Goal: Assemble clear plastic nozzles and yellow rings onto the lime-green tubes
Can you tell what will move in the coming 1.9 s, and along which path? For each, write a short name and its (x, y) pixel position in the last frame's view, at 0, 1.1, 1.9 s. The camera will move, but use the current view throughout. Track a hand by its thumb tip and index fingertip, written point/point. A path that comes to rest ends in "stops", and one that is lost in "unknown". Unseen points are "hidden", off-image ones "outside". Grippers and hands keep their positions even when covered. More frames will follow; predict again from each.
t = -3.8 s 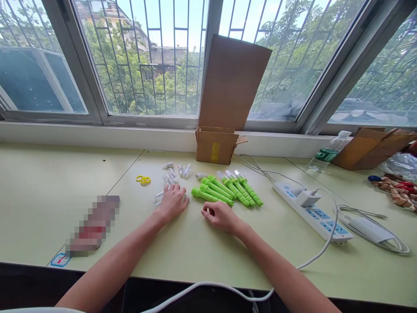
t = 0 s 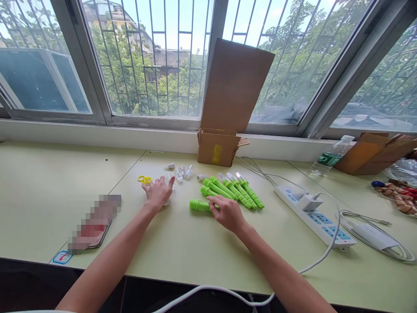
yellow ring: (147, 179) hidden (191, 191)
left hand: (173, 179)/(167, 182) (165, 176)/(165, 176) (187, 191)/(193, 192)

